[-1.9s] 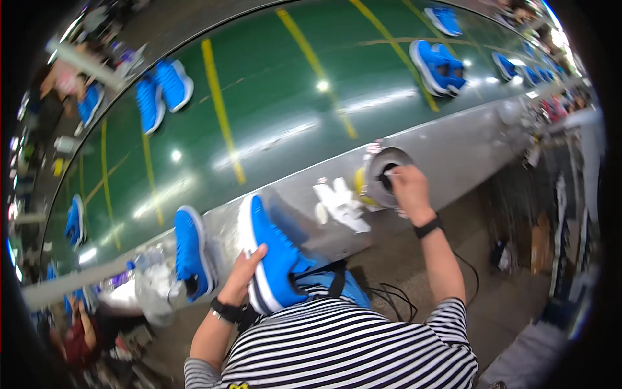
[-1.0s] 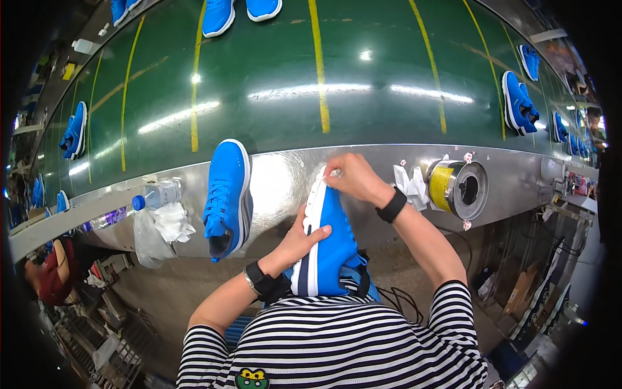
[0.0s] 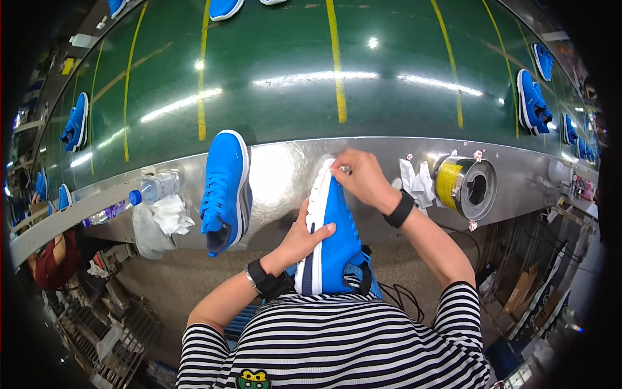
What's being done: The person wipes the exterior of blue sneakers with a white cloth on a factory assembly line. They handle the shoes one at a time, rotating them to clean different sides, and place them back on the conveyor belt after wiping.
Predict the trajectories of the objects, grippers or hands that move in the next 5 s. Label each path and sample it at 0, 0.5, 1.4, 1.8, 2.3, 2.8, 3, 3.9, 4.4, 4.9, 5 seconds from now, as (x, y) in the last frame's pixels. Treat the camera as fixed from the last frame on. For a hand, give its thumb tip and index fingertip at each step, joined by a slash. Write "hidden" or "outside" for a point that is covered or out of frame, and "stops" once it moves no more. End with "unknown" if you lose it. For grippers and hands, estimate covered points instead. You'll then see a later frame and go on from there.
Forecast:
blue sneaker: (330, 233) (330, 232) (329, 243) (330, 233) (329, 233) (329, 233) (329, 233) (320, 223) (316, 201) (298, 210) (298, 210)
small white cloth: (343, 169) (336, 169) (341, 171) (343, 172) hidden hidden hidden (347, 197) (352, 186) (329, 195) (321, 203)
right hand: (336, 170)/(336, 168) (336, 172)/(335, 173) (328, 202)/(328, 201) (335, 172)/(335, 172) (336, 173)/(336, 175) (336, 175)/(335, 176) (335, 175)/(334, 176) (350, 193)/(346, 188) (359, 182)/(357, 177) (331, 195)/(330, 190) (326, 199)/(324, 195)

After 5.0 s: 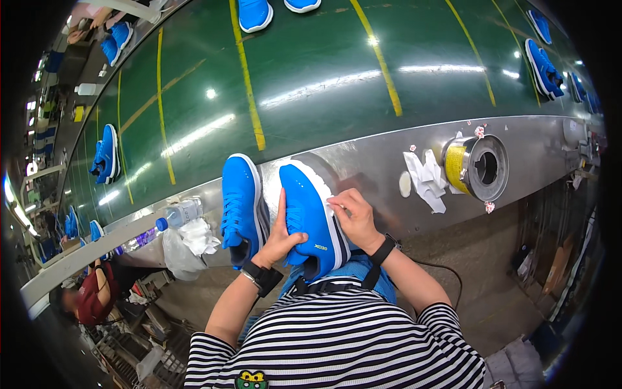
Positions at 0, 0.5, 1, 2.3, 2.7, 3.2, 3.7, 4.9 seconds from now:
blue sneaker: (312, 218) (310, 217) (311, 218) (311, 218) (311, 216) (311, 217) (311, 217) (295, 194)
small white cloth: (331, 208) (326, 199) (296, 163) (318, 198) (317, 190) (324, 198) (325, 202) (368, 197)
left hand: (305, 237)/(282, 189) (305, 238)/(284, 190) (305, 238)/(284, 190) (304, 234)/(283, 188) (307, 235)/(285, 189) (307, 236)/(286, 189) (307, 234)/(285, 188) (243, 241)/(228, 222)
right hand: (336, 204)/(333, 200) (327, 193)/(327, 192) (301, 164)/(300, 163) (324, 198)/(321, 196) (325, 193)/(324, 191) (331, 200)/(329, 200) (330, 202)/(330, 203) (312, 260)/(295, 246)

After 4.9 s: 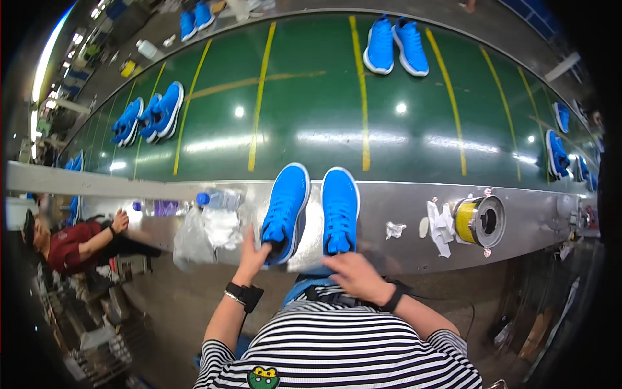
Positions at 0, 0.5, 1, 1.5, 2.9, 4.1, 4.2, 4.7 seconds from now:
blue sneaker: (340, 212) (350, 210) (436, 105) (467, 119) stops
blue sneaker: (286, 212) (313, 206) (407, 105) (437, 113) stops
blue sneaker: (152, 116) (152, 116) (152, 116) (152, 116) (166, 119) (207, 257) (265, 217) (298, 209)
blue sneaker: (168, 112) (168, 112) (168, 112) (168, 112) (178, 108) (231, 279) (303, 238) (335, 212)
left hand: (270, 245)/(260, 225) (316, 250)/(311, 238) (350, 222)/(344, 204) (234, 272)/(236, 276) (194, 130)/(194, 118) (219, 299)/(220, 276) (282, 279)/(277, 258) (289, 239)/(279, 220)
right hand: (337, 273)/(328, 256) (335, 263)/(324, 252) (424, 148)/(422, 134) (396, 120)/(405, 123) (103, 205)/(107, 160) (281, 229)/(285, 214) (316, 239)/(330, 216) (336, 233)/(354, 209)

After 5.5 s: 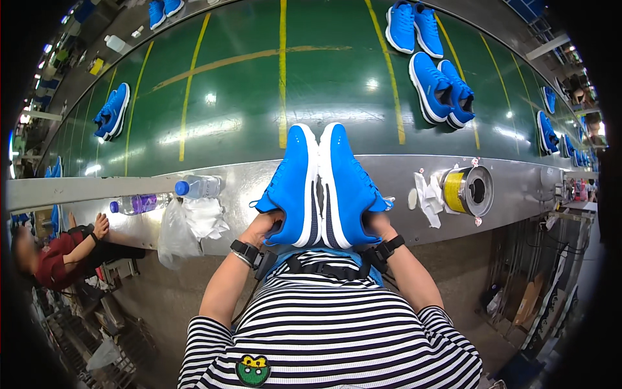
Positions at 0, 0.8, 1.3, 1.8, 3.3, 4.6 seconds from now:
small white cloth: (389, 202) (389, 202) (389, 202) (380, 200) (349, 204) (342, 200)
blue sneaker: (347, 187) (343, 184) (342, 185) (347, 163) (347, 156) (345, 156)
left hand: (285, 216)/(290, 205) (282, 214)/(286, 202) (296, 213)/(285, 193) (319, 187)/(311, 175) (327, 189)/(310, 175) (325, 187)/(308, 173)
right hand: (354, 206)/(351, 193) (351, 202)/(346, 193) (337, 206)/(332, 200) (379, 204)/(380, 197) (344, 205)/(346, 203) (341, 204)/(342, 199)

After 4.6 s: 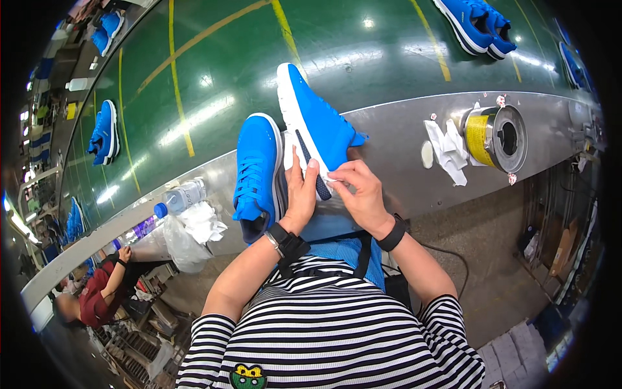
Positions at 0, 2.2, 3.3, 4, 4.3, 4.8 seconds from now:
left hand: (313, 163)/(294, 147) (315, 164)/(297, 147) (315, 163)/(297, 146) (324, 162)/(302, 145) stops
right hand: (334, 182)/(334, 176) (345, 193)/(340, 186) (339, 185)/(332, 178) (338, 177)/(341, 180) stops

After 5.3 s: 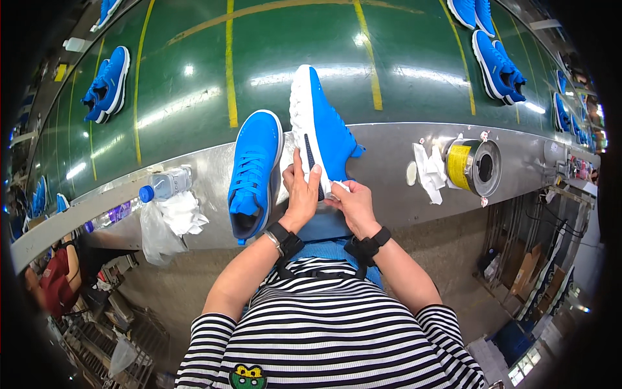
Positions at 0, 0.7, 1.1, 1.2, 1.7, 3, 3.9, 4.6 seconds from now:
small white cloth: (338, 188) (377, 180) stops
blue sneaker: (321, 131) (317, 144) (314, 147) (311, 149) (302, 162) (328, 163) (311, 161) (311, 161)
left hand: (317, 168)/(294, 150) (298, 225)/(290, 200) (252, 199)/(245, 178) (248, 198)/(248, 178) (257, 192)/(250, 172) (244, 207)/(246, 186) (233, 194)/(221, 178) (221, 191)/(228, 183)
right hand: (332, 184)/(332, 187) (392, 171)/(397, 160) (322, 195)/(333, 186) (320, 197)/(333, 188) (330, 196)/(341, 173) (346, 187)/(340, 170) (348, 173)/(353, 157) (365, 164)/(355, 165)

